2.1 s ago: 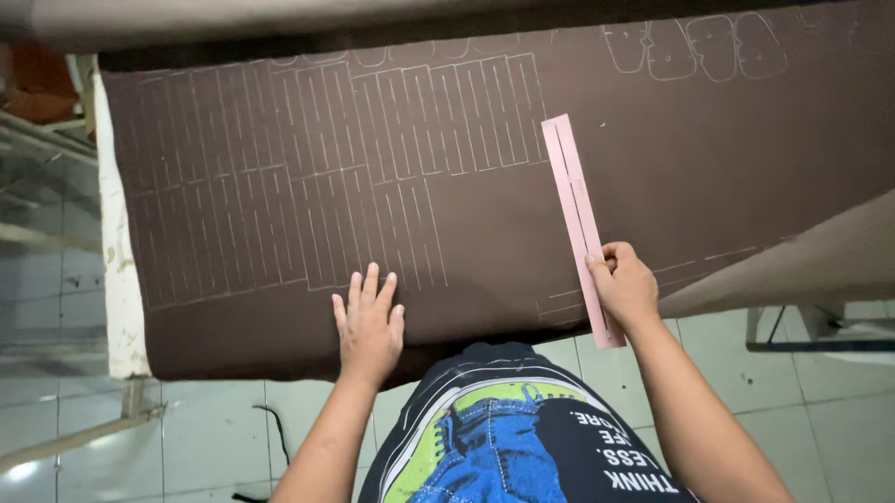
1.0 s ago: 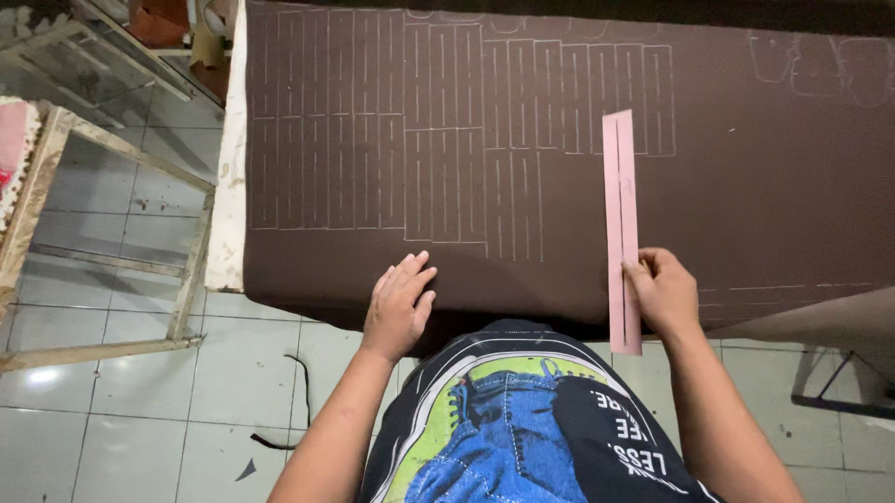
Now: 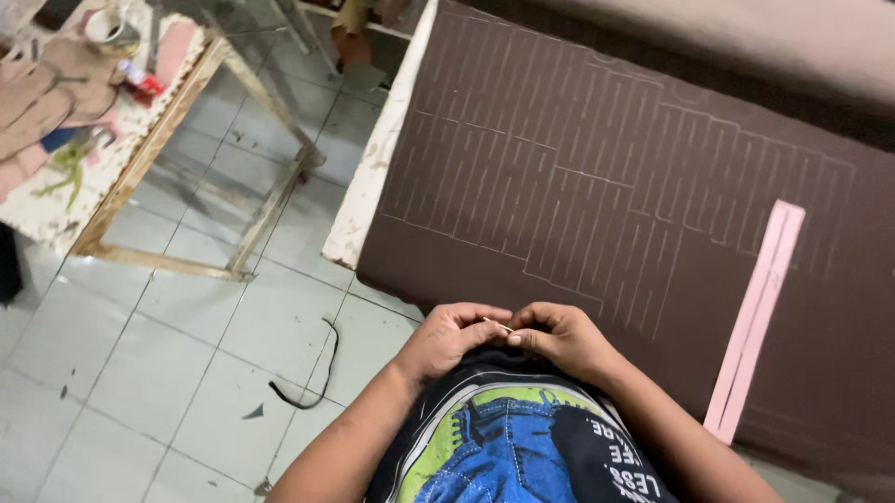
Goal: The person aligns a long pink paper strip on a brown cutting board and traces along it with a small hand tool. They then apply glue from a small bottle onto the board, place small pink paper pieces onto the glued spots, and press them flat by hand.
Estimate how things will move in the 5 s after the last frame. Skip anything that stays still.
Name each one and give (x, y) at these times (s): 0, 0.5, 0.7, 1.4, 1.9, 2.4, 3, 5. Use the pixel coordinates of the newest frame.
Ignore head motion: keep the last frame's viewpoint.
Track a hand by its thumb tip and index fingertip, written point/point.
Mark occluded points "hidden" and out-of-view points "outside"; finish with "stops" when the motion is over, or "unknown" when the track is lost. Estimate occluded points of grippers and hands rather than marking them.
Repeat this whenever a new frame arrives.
thin marking pen: (498, 326) (405, 287) (305, 268) hidden hidden hidden hidden hidden
small bottle with red label: (137, 78) (137, 78) (137, 78) (137, 78) (131, 74) (272, 167) (546, 206) (574, 197)
left hand: (494, 327)/(508, 319) (368, 269)/(380, 270) (266, 236)/(276, 221) (126, 55)/(68, 34) (127, 43)/(117, 41) (271, 154)/(272, 141) (427, 239)/(431, 223) unknown
right hand: (515, 337)/(511, 335) (517, 283)/(517, 284) (490, 230)/(490, 227) (350, 167)/(355, 161) (356, 170)/(362, 167) (325, 201)/(319, 165) (525, 210)/(551, 210) unknown

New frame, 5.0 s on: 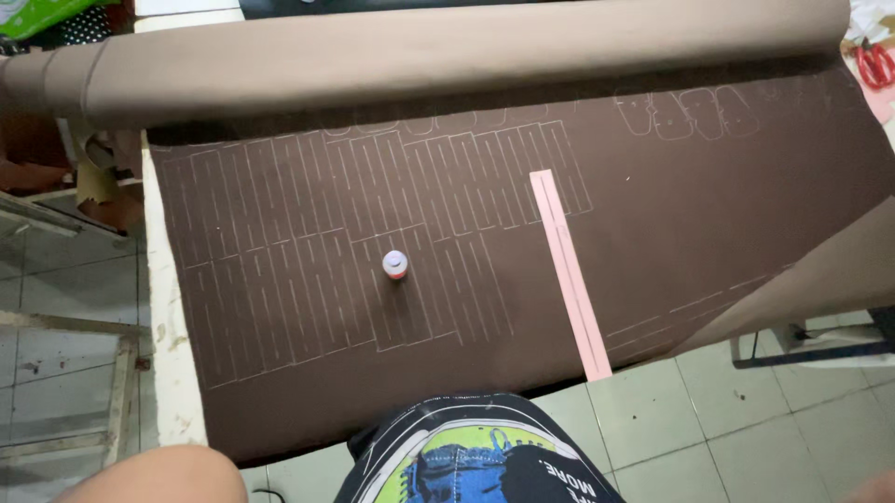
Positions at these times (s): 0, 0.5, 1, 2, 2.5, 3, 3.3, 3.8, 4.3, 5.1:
long pink paper strip: (569, 271) (569, 271) (569, 271) (569, 271) (540, 255) (550, 304) (559, 303) (593, 214) stops
white cloth rag: hidden hidden hidden (875, 2) (808, 86) (740, 172) (716, 272) (629, 293) (577, 294) (573, 326)

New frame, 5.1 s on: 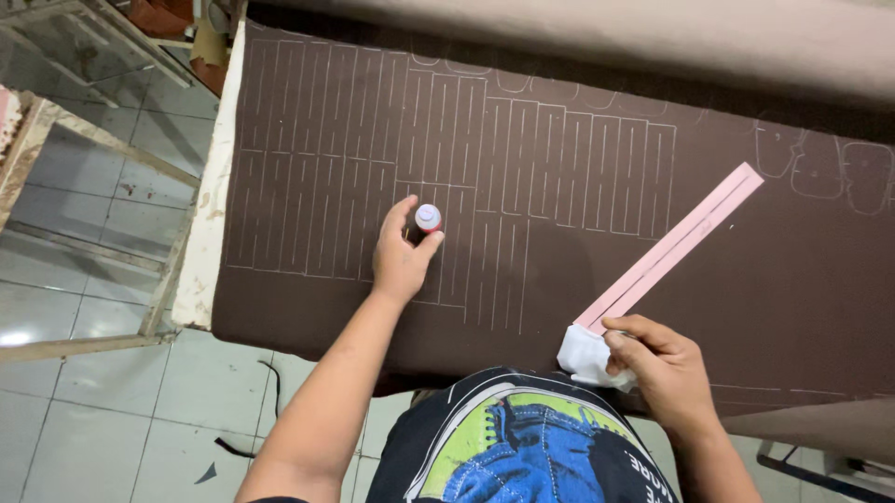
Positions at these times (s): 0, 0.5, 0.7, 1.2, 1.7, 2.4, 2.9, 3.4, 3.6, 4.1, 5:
small bottle with red label: (427, 221) (526, 281) (533, 283) (531, 279) (513, 279) (439, 300) (434, 302) (437, 303) (437, 302) (488, 322) (507, 322)
white cloth rag: (593, 356) (586, 334) (580, 329) (566, 339) (562, 336) (570, 311) (590, 301) (592, 332) (664, 332) (605, 309) (579, 326)
left hand: (445, 227)/(411, 186) (527, 298)/(524, 261) (527, 299)/(528, 263) (513, 291)/(535, 263) (498, 293)/(512, 265) (453, 313)/(434, 289) (451, 313)/(431, 288) (454, 313)/(434, 288) (453, 315)/(433, 288) (498, 340)/(477, 311) (501, 338)/(505, 312)
right hand: (618, 339)/(606, 326) (588, 302)/(584, 287) (575, 301)/(574, 286) (564, 294)/(555, 285) (549, 293)/(539, 287) (530, 286)/(523, 277) (529, 290)/(520, 282) (569, 344)/(558, 332) (661, 285)/(651, 278) (553, 307)/(542, 292) (539, 318)/(529, 316)

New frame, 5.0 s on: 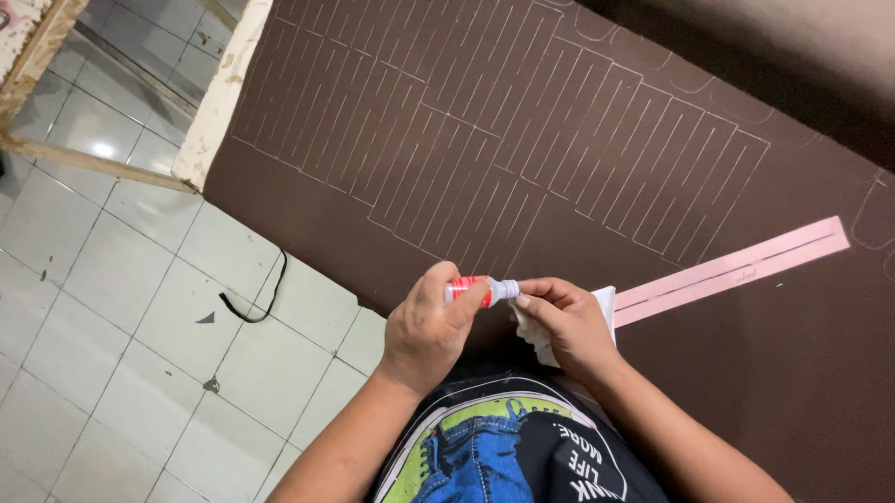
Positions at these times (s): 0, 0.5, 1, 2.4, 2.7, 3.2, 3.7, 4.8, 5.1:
small bottle with red label: (480, 291) (430, 284) (427, 284) (428, 287) (436, 286) (474, 281) (475, 279) (443, 270) (442, 270)
white cloth rag: (562, 324) (599, 303) (598, 309) (601, 305) (557, 317) (559, 326) (569, 327) (600, 314) (601, 308)
left hand: (469, 304)/(480, 280) (445, 300)/(425, 273) (441, 301)/(423, 273) (443, 305)/(427, 276) (452, 303)/(436, 271) (484, 301)/(470, 266) (469, 297)/(481, 266) (454, 288)/(438, 257) (453, 288)/(437, 258)
right hand: (523, 300)/(515, 293) (553, 204)/(552, 199) (546, 222)/(545, 219) (519, 297)/(516, 292) (537, 273)/(530, 273) (529, 281)/(521, 273) (525, 287)/(513, 281) (548, 214)/(553, 209) (555, 210)/(560, 206)

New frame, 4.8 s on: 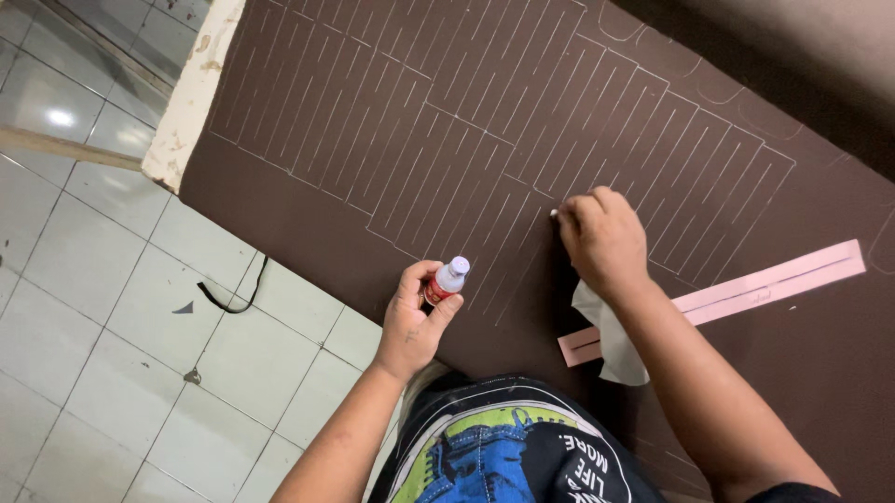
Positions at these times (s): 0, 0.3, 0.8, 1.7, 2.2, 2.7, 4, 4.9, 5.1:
small bottle with red label: (446, 281) (445, 281) (445, 280) (446, 280) (477, 302) (483, 303) (442, 285) stops
white cloth rag: (610, 330) (610, 323) (608, 336) (598, 326) (575, 334) (563, 338) (601, 332) (601, 342) (595, 337)
left hand: (458, 300)/(440, 266) (457, 300)/(439, 267) (456, 300)/(439, 267) (459, 299)/(440, 265) (485, 319)/(474, 284) (488, 323)/(480, 286) (454, 303)/(434, 272) stops
right hand: (557, 222)/(563, 218) (564, 217)/(570, 215) (537, 252)/(545, 251) (514, 323)/(516, 316) (532, 294)/(524, 288) (535, 295)/(529, 287) (516, 314)/(507, 300) (517, 315)/(510, 299) (505, 327)/(498, 311)

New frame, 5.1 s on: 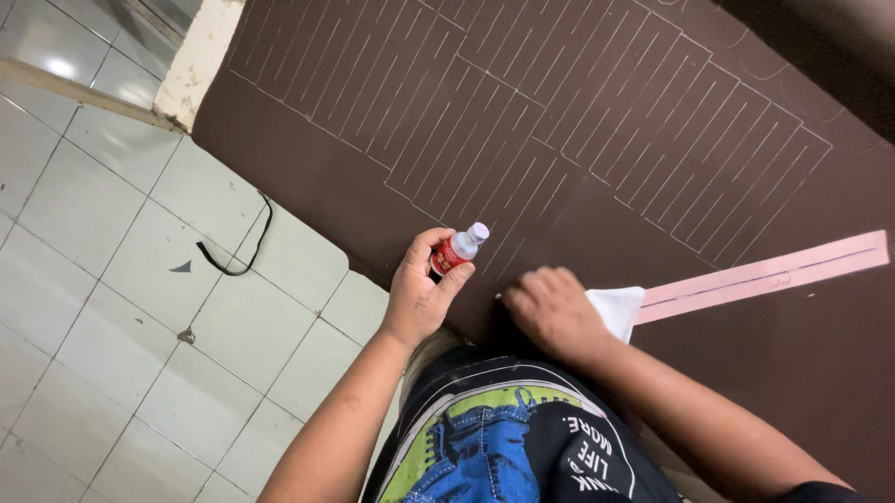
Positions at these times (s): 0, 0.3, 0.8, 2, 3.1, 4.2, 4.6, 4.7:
small bottle with red label: (459, 249) (459, 249) (480, 258) (453, 246) (453, 245) (468, 254) stops
white cloth rag: (611, 312) (613, 311) (578, 318) (584, 289) (571, 288) (546, 291) (552, 274) (553, 274)
left hand: (470, 269)/(451, 235) (470, 268)/(452, 235) (488, 279)/(475, 243) (466, 267)/(448, 233) (465, 267)/(449, 232) (476, 275)/(462, 238) (482, 276)/(468, 239) (483, 277)/(468, 239)
right hand: (518, 296)/(513, 279) (523, 292)/(525, 281) (544, 254)/(538, 249) (554, 205)/(551, 199) (529, 258)/(523, 248) (529, 252)/(534, 229) (549, 254)/(555, 224) (542, 260)/(552, 224)

